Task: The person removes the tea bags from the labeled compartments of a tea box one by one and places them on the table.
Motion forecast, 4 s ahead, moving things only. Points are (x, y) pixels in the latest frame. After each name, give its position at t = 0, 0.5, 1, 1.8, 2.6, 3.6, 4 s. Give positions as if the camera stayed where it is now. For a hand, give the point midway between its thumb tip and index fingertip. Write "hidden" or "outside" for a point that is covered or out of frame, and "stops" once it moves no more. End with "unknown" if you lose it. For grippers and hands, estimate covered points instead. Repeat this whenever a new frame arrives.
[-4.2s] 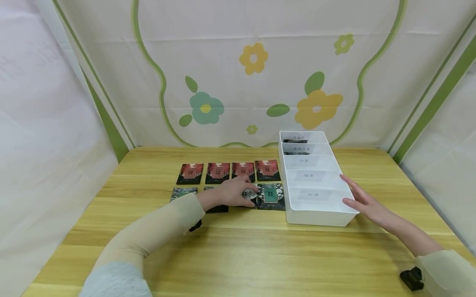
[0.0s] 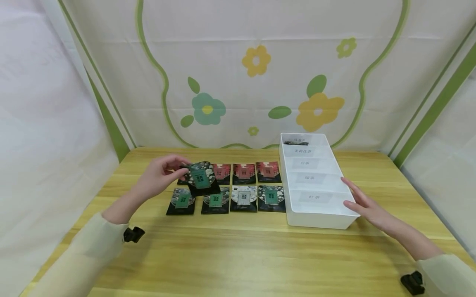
dark tea bag with green label: (201, 178) (181, 207) (173, 231) (171, 236) (175, 237) stops
left hand: (188, 169) (172, 194) (168, 217) (169, 224) (166, 218) (244, 172) (270, 153)

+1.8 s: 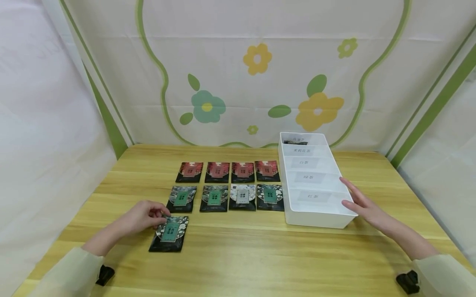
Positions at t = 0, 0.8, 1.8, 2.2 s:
left hand: (167, 222) (164, 216) (244, 171) (269, 152)

